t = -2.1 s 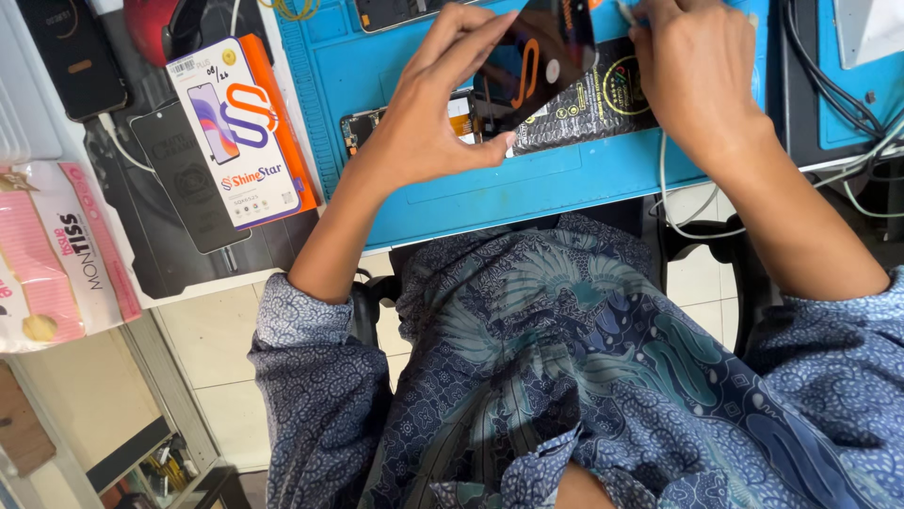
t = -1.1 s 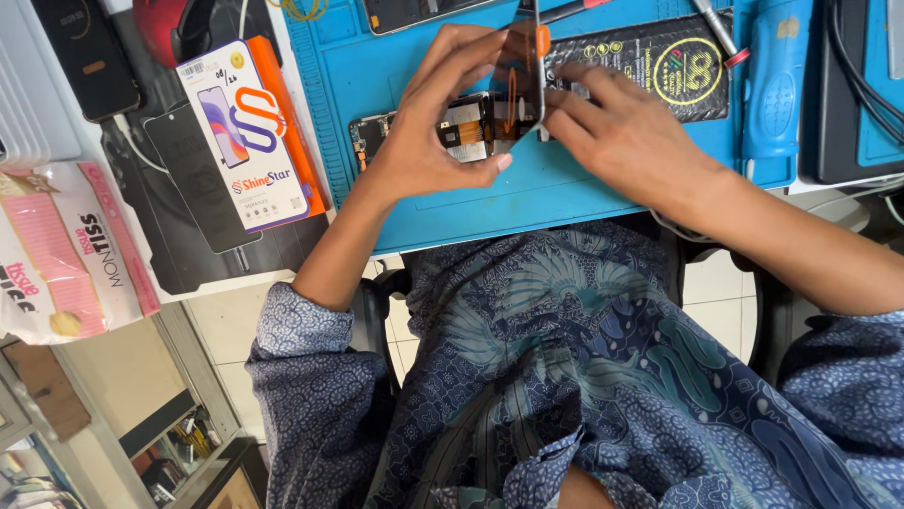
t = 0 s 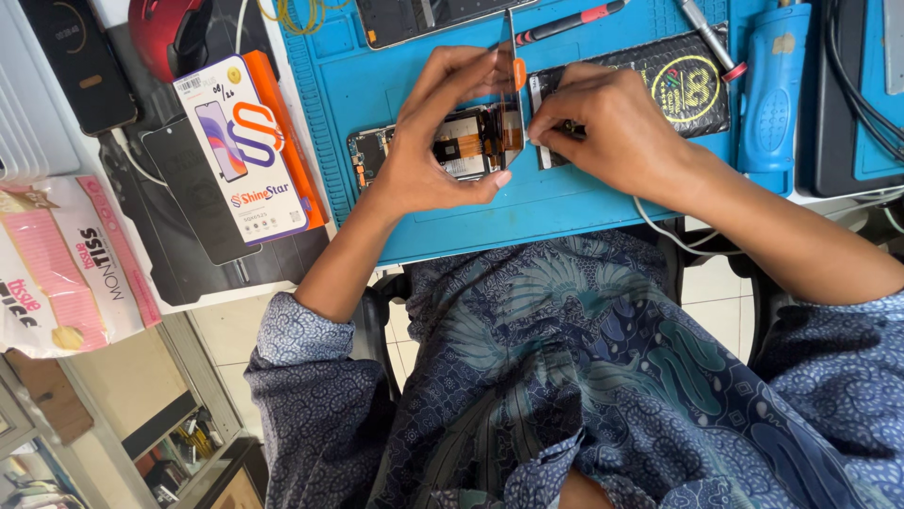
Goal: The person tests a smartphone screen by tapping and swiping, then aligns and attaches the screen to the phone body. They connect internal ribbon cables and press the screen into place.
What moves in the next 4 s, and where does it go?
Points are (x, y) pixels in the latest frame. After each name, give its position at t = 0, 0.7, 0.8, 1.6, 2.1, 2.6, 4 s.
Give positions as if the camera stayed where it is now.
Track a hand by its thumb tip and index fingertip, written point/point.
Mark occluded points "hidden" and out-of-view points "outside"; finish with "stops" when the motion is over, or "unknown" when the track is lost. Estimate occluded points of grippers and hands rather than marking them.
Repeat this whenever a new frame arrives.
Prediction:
black ShineStar replacement phone screen: (513, 88) (519, 99) (524, 102) (534, 103) (593, 107) (590, 119) (582, 126)
left hand: (506, 174)/(495, 57) (507, 176)/(500, 61) (508, 178)/(503, 61) (518, 180)/(508, 55) (541, 180)/(540, 57) (545, 180)/(548, 63) (474, 206)/(462, 88)
right hand: (545, 139)/(538, 129) (542, 139)/(536, 122) (543, 138)/(533, 118) (550, 173)/(542, 86) (600, 195)/(606, 43) (629, 147)/(655, 27) (640, 166)/(627, 57)

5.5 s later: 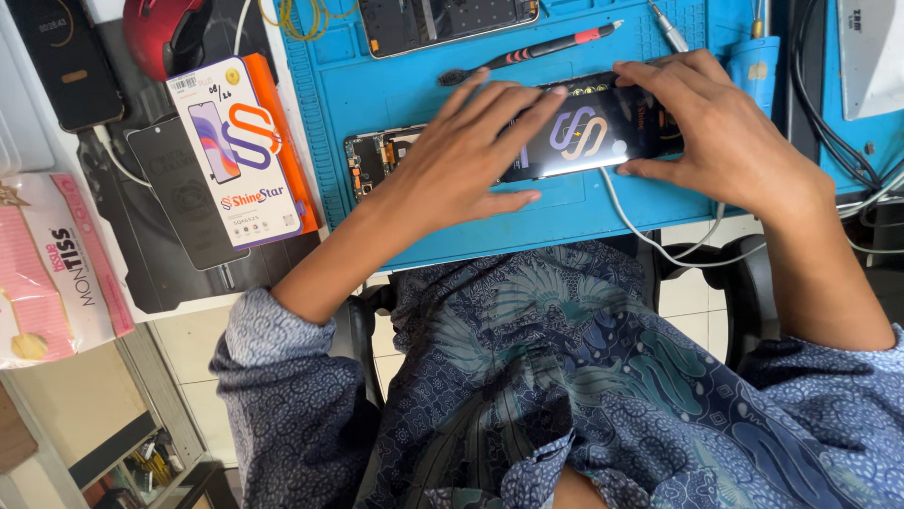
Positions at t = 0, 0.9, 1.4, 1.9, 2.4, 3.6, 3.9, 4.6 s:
left hand: (533, 202)/(555, 90) (540, 197)/(566, 78) (541, 198)/(566, 79) (547, 194)/(565, 82) (549, 192)/(563, 81) (554, 190)/(562, 76) stops

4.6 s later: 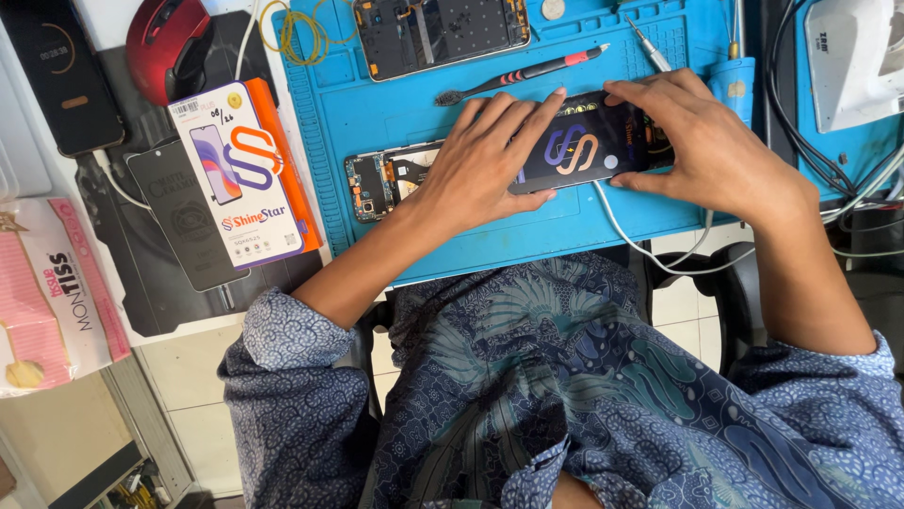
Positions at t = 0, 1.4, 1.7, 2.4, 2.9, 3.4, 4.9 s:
right hand: (622, 185)/(611, 89) (625, 185)/(612, 84) (625, 184)/(615, 77) (629, 187)/(634, 56) (624, 183)/(635, 51) (625, 183)/(643, 44) (623, 186)/(645, 56)

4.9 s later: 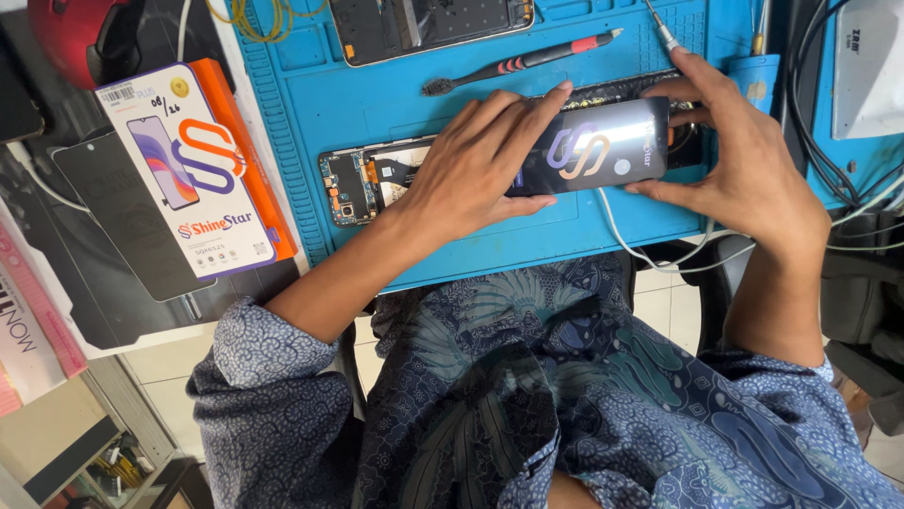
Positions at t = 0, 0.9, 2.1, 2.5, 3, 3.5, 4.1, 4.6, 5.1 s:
left hand: (548, 211)/(559, 87) (551, 211)/(560, 88) (459, 154)/(463, 98) (360, 204)/(359, 175) (373, 205)/(362, 180) (372, 203)/(364, 181) (377, 196)/(359, 179) (374, 195)/(359, 176) (373, 191)/(356, 166)

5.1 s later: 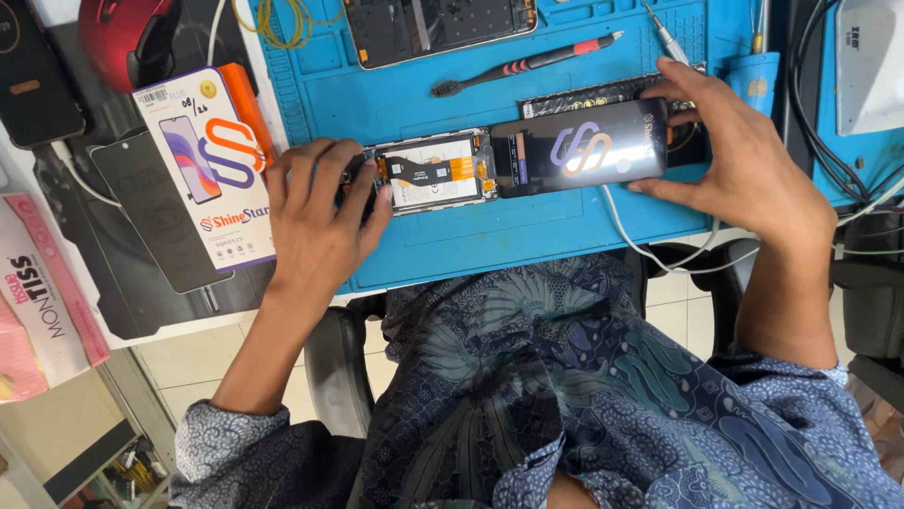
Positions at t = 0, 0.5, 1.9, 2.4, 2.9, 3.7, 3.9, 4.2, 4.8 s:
black ShineStar replacement phone screen: (579, 148) (579, 150) (584, 147) (585, 146) (596, 138) (580, 136) stops
left hand: (380, 187)/(365, 162) (384, 184)/(367, 161) (488, 199)/(459, 93) (544, 201)/(553, 60) (547, 203)/(531, 58) (535, 205)/(498, 64) stops
right hand: (640, 191)/(662, 58) (639, 192)/(661, 61) (641, 190)/(667, 60) (638, 189)/(667, 54) (619, 157)/(615, 115) (523, 166)/(521, 108) (522, 167)/(522, 111) (521, 169)/(523, 113) (655, 125)/(677, 90)

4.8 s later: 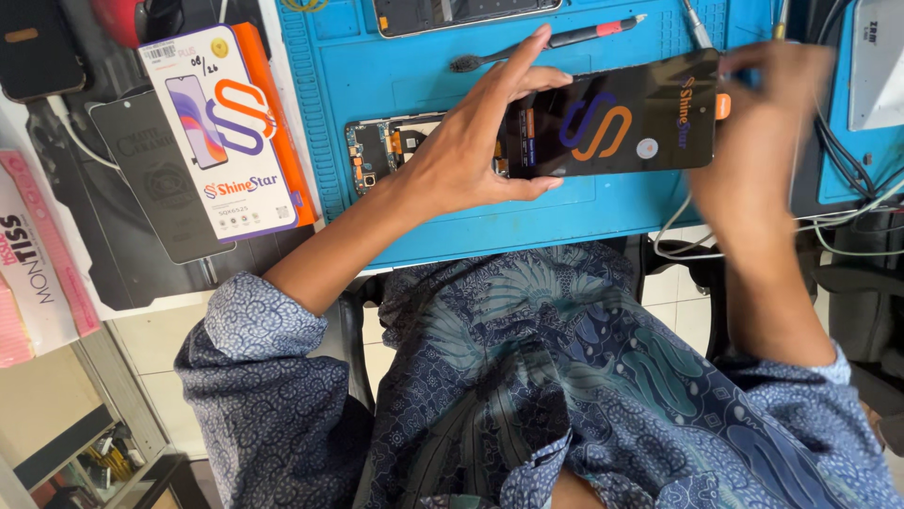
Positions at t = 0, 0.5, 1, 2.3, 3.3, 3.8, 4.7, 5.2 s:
black ShineStar replacement phone screen: (612, 120) (614, 123) (615, 128) (620, 130) (620, 132) (620, 131) (607, 128) (548, 128)
left hand: (556, 190)/(534, 40) (557, 190)/(556, 45) (440, 131)/(435, 107) (372, 134)/(375, 130) (379, 148)/(379, 143) (375, 143)/(375, 140) (566, 207)/(560, 50) (535, 200)/(529, 77)
right hand: (675, 116)/(702, 79) (651, 205)/(705, 37) (630, 186)/(677, 74) (637, 187)/(684, 72) (638, 188)/(683, 72) (637, 187)/(681, 72) (620, 198)/(663, 67) (574, 93)/(558, 91)

